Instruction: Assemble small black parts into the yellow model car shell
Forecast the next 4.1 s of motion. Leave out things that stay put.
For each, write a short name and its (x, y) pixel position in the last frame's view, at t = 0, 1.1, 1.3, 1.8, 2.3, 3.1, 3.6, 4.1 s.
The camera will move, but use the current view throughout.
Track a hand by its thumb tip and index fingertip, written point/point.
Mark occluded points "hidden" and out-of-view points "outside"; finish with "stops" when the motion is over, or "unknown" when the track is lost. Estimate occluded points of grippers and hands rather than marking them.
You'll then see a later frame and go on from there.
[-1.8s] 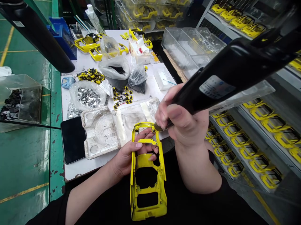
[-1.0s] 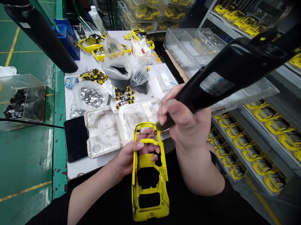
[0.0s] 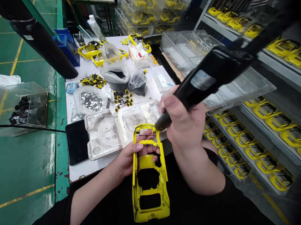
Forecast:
yellow model car shell: (150, 171) (137, 137) (133, 132) (130, 127) stops
thin blue brush: (169, 84) (169, 84) (169, 84) (169, 84) (169, 84) (176, 88) (177, 86) (178, 93)
left hand: (144, 146)/(152, 133) (142, 143)/(116, 107) (99, 151)/(62, 111) (116, 145)/(104, 130) (112, 143)/(103, 132) (108, 142)/(103, 133) stops
right hand: (161, 91)/(166, 105) (141, 162)/(145, 114) (145, 142)/(133, 112) (143, 131)/(122, 116) (139, 133)/(122, 114) (185, 81)/(186, 86) (174, 86)/(176, 85) (186, 91)/(187, 89)

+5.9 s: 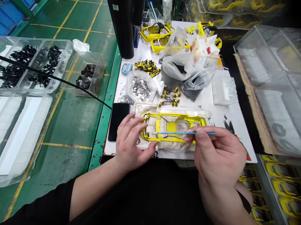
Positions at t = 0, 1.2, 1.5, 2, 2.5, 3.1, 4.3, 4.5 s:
thin blue brush: (184, 133) (179, 124) (181, 124) (230, 130) (259, 106) (246, 107) (240, 105) (240, 105)
left hand: (155, 140)/(149, 126) (151, 138)/(149, 127) (150, 138)/(149, 127) (149, 138)/(149, 127) (148, 134)/(149, 127) (153, 119)/(145, 115) (138, 85)/(139, 85) (139, 85)/(140, 84)
right hand: (195, 131)/(197, 130) (186, 124)/(189, 122) (187, 125)/(191, 122) (247, 130)/(257, 130) (259, 109)/(250, 103) (246, 110)/(242, 103) (230, 141)/(222, 132) (229, 141)/(220, 130)

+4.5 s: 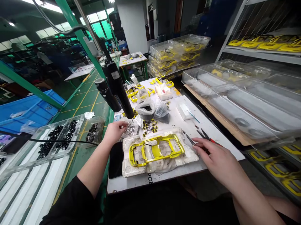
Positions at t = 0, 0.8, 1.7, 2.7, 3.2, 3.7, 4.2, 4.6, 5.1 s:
metal tweezers: (191, 141) (185, 141) (157, 161) (151, 163) (149, 161) (144, 162) stops
tiny silver part: hidden (126, 127) (144, 162) (141, 164) (137, 160) (136, 163) stops
left hand: (126, 127)/(127, 126) (127, 128)/(126, 127) (142, 162)/(143, 162) (139, 166)/(141, 167) (134, 166)/(132, 161) (133, 169)/(133, 165) (133, 167)/(133, 164) stops
right hand: (196, 147)/(192, 141) (188, 143)/(184, 139) (157, 162)/(156, 161) (151, 164)/(151, 165) (147, 159)/(152, 162) (143, 159)/(150, 163) stops

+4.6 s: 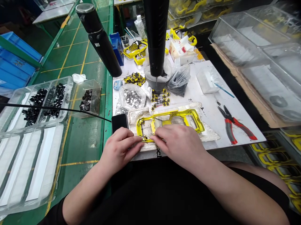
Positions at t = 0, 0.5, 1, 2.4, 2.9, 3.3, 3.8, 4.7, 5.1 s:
metal tweezers: (153, 137) (153, 137) (162, 131) (189, 128) (181, 130) (173, 139) (169, 141) (159, 137) (158, 136)
tiny silver part: hidden hidden hidden hidden (146, 112) (157, 139) (158, 143) (150, 136) (149, 136)
left hand: (142, 143)/(143, 139) (141, 143)/(143, 138) (142, 142)/(143, 140) (130, 99)/(132, 98) (143, 114)/(146, 113) (152, 138)/(157, 142) (153, 145)/(159, 148) (148, 138)/(150, 135) (147, 138)/(149, 136)
right hand: (153, 136)/(161, 140) (153, 135)/(161, 140) (163, 130)/(169, 133) (188, 128)/(190, 131) (182, 131)/(183, 132) (172, 140)/(174, 142) (169, 143)/(170, 147) (160, 136)/(161, 140) (158, 135)/(161, 140)

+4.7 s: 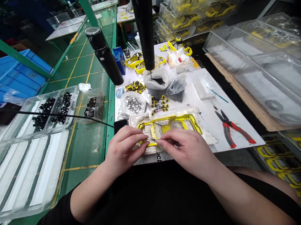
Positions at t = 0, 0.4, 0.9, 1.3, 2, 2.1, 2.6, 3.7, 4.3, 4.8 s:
black electric screwdriver: (145, 30) (145, 30) (145, 30) (145, 30) (145, 30) (145, 30) (145, 30) (266, 100) (242, 133) (231, 133)
metal tweezers: (158, 141) (157, 140) (152, 127) (149, 126) (149, 126) (149, 126) (211, 117) hidden hidden hidden
tiny silver part: (149, 140) (148, 140) (143, 126) (142, 127) (142, 126) (142, 126) (142, 126) hidden hidden hidden
left hand: (147, 142)/(149, 139) (146, 142)/(148, 140) (135, 129)/(136, 129) (138, 131)/(139, 131) (139, 132)/(141, 130) (139, 132)/(141, 130) (140, 132)/(141, 130) (187, 76)/(179, 77) (178, 87)/(174, 82) unknown
right hand: (158, 140)/(160, 144) (157, 139)/(160, 144) (152, 126)/(158, 129) (150, 126)/(154, 128) (150, 126)/(154, 129) (150, 126)/(155, 129) (213, 120)/(211, 117) unknown

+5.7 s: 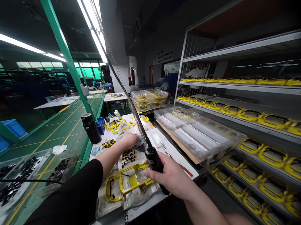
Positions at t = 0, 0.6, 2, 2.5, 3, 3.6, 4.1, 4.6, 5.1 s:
black electric screwdriver: (157, 167) (156, 169) hidden hidden hidden (120, 137) (116, 138) (111, 138) (100, 141)
left hand: (139, 144)/(138, 141) (140, 144)/(138, 141) (119, 204)/(117, 206) (116, 202)/(116, 205) (112, 201)/(106, 189) (109, 203)/(111, 197) stops

